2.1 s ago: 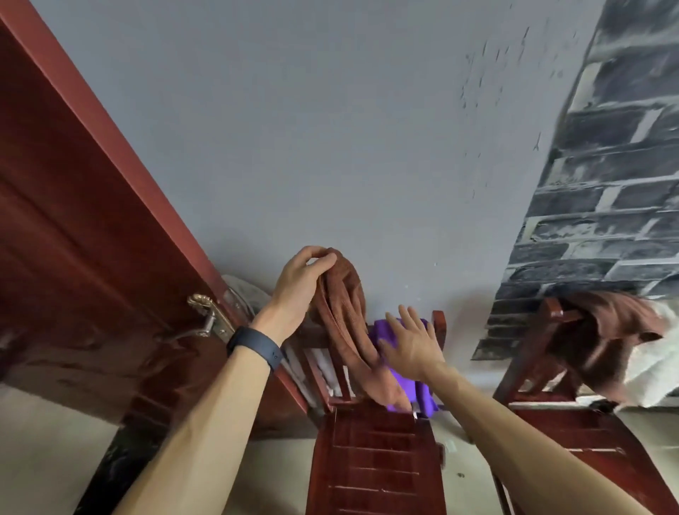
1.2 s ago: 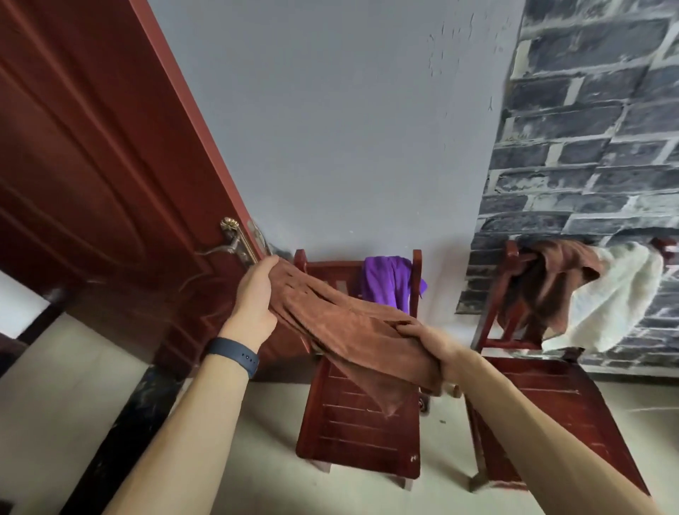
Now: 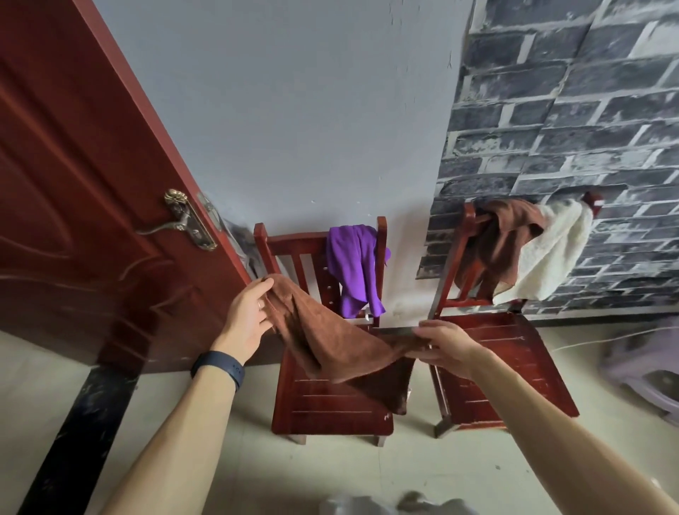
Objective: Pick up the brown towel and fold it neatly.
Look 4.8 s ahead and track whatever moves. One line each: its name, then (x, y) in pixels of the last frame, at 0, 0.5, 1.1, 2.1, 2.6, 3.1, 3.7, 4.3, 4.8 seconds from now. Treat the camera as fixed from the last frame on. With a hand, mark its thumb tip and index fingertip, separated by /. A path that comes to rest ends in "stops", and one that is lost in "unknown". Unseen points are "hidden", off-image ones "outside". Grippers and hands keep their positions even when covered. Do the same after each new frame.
brown towel: (339, 345) (343, 336) (344, 343) (339, 399) (327, 418) (334, 379) (338, 383) stops
left hand: (272, 283)/(276, 278) (263, 291)/(273, 291) (268, 301)/(265, 304) (266, 390)/(270, 378) (257, 415)/(257, 421) (287, 345)/(287, 350) (291, 434)/(287, 437) (287, 429)/(288, 432) (293, 444)/(297, 442)
right hand: (411, 334)/(413, 336) (415, 305)/(425, 291) (422, 319)/(414, 305) (422, 361)/(413, 353) (406, 402)/(401, 409) (386, 343)/(383, 342) (385, 426)/(401, 427) (392, 431)/(392, 432) (397, 436)/(397, 438)

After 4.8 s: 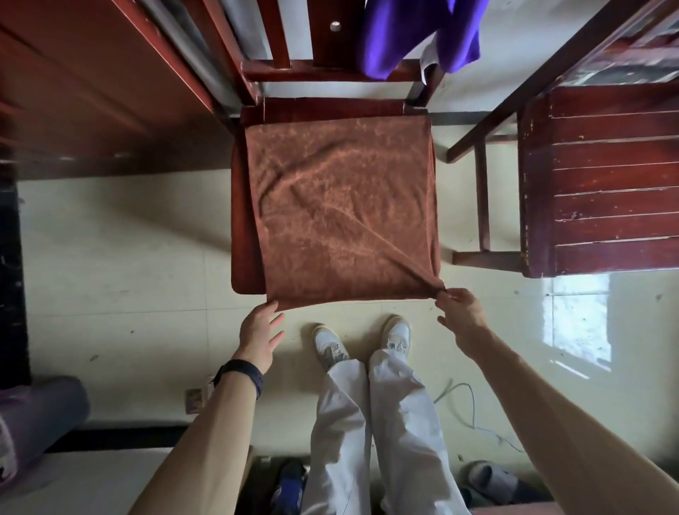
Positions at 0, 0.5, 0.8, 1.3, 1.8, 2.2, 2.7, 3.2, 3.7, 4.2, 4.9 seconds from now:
brown towel: (345, 210) (344, 213) (348, 210) (347, 212) (350, 215) (401, 286) (403, 351) (308, 263) (323, 239) (338, 241) (328, 218)
left hand: (272, 309)/(278, 302) (283, 301)/(290, 302) (286, 302)/(290, 303) (275, 311)/(278, 310) (259, 311)/(254, 311) (135, 297)/(103, 279) (103, 382)/(109, 353) outside (34, 268)/(27, 241) (14, 62)/outside (219, 298)/(207, 286)
right hand: (440, 295)/(438, 296) (438, 291)/(439, 292) (445, 291)/(446, 292) (448, 293)/(448, 292) (473, 287)/(475, 284) (634, 263)/(631, 268) (663, 325)/(633, 317) (665, 200)/(618, 203) (599, 323)/(593, 306) (674, 102)/(649, 96) (453, 300)/(452, 286)

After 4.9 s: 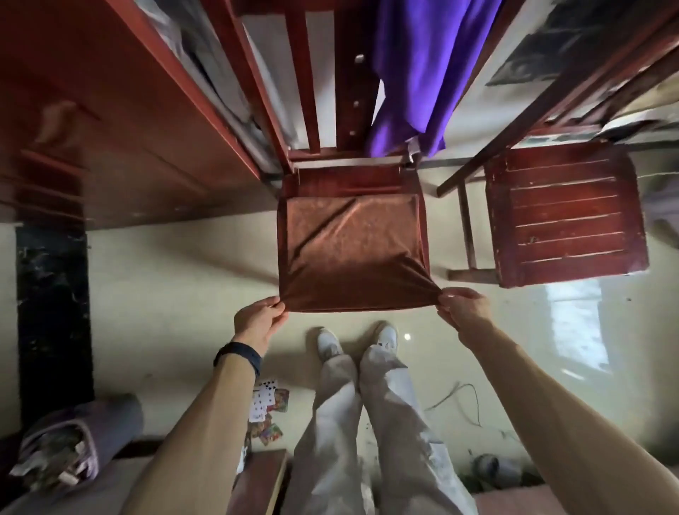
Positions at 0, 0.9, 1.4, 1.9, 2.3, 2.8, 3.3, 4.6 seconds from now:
brown towel: (354, 253) (356, 260) (357, 257) (356, 250) (356, 247) (358, 236) (354, 228) (365, 259)
left hand: (286, 309)/(280, 301) (290, 282)/(285, 281) (292, 225)/(289, 229) (291, 215)/(287, 219) (340, 242)/(327, 220) (332, 215)/(332, 191) (354, 279)/(340, 284) (337, 247)/(336, 258)
right hand: (442, 303)/(441, 294) (428, 280)/(429, 280) (420, 220)/(421, 225) (420, 213)/(425, 223) (371, 234)/(383, 214) (405, 233)/(412, 223) (408, 258)/(417, 256) (397, 240)/(398, 245)

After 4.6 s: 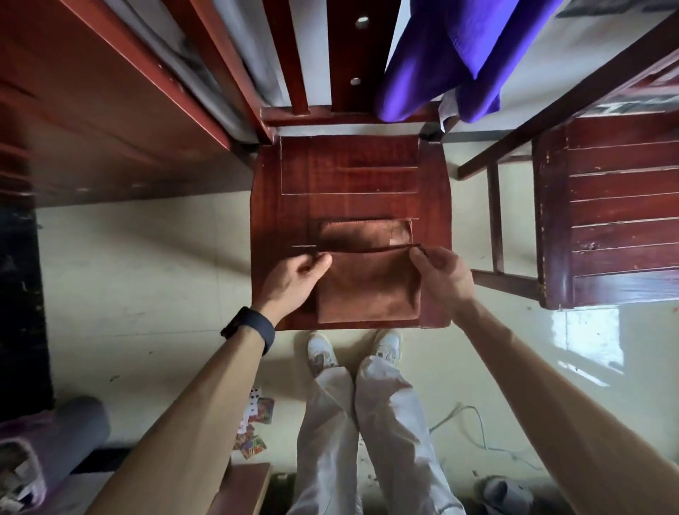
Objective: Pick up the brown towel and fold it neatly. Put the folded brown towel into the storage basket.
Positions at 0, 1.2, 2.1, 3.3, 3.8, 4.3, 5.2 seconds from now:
brown towel: (367, 274) (359, 259) (369, 263) hidden hidden hidden outside
left hand: (329, 258)/(327, 270) (352, 265)/(334, 230) (339, 246)/(327, 247) unknown
right hand: (413, 249)/(413, 256) (375, 246)/(388, 216) (394, 251)/(400, 246) unknown

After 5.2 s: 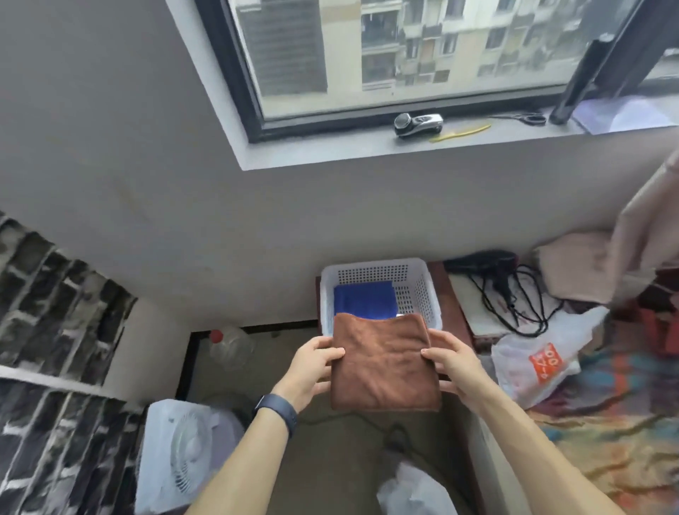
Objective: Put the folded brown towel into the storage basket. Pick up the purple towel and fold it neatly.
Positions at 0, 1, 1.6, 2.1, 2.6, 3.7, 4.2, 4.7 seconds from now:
brown towel: (383, 362) (369, 301) (370, 298) (366, 303) (362, 301) hidden hidden hidden
left hand: (342, 353)/(342, 341) (339, 296)/(334, 293) (363, 303)/(353, 290) (361, 304)/(349, 285) (347, 303)/(333, 278) outside unknown
right hand: (424, 354)/(420, 333) (393, 298)/(395, 290) (384, 296)/(389, 282) (375, 303)/(382, 285) (381, 304)/(397, 288) outside unknown

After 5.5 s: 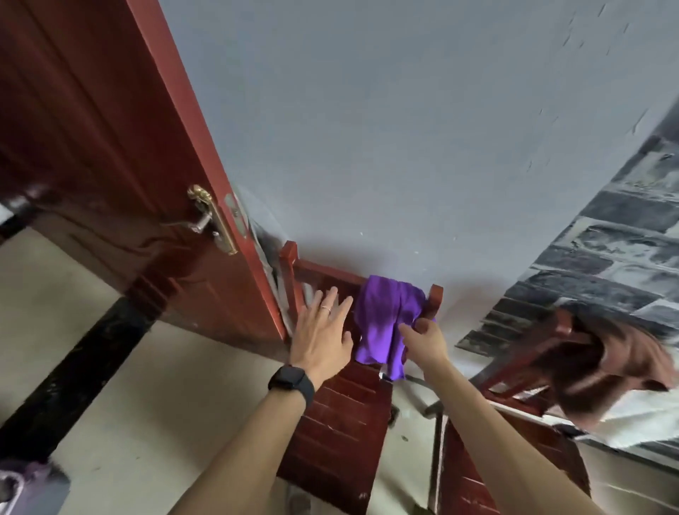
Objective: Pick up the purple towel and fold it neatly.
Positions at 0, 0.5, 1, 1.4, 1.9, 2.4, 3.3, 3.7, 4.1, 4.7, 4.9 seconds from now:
purple towel: (386, 322) (381, 325) (414, 388) (394, 489) outside (354, 490) (334, 479) (303, 507) (293, 486) (321, 427) (322, 426)
left hand: (345, 332)/(347, 295) (336, 313)/(343, 276) (394, 373)/(409, 371) (358, 473)/(381, 462) outside/(310, 493) (260, 473)/(286, 431) (254, 460)/(266, 424) (220, 472)/(223, 464) (238, 416)/(228, 424) (292, 360)/(290, 351) (272, 406)/(268, 400)
right hand: (399, 328)/(405, 337) (395, 304)/(398, 314) (432, 419)/(430, 400) (460, 501)/(437, 499) outside (485, 512)/outside (448, 513)/(464, 503) outside (384, 480)/(384, 481) (383, 395)/(395, 383) (367, 447)/(384, 448)

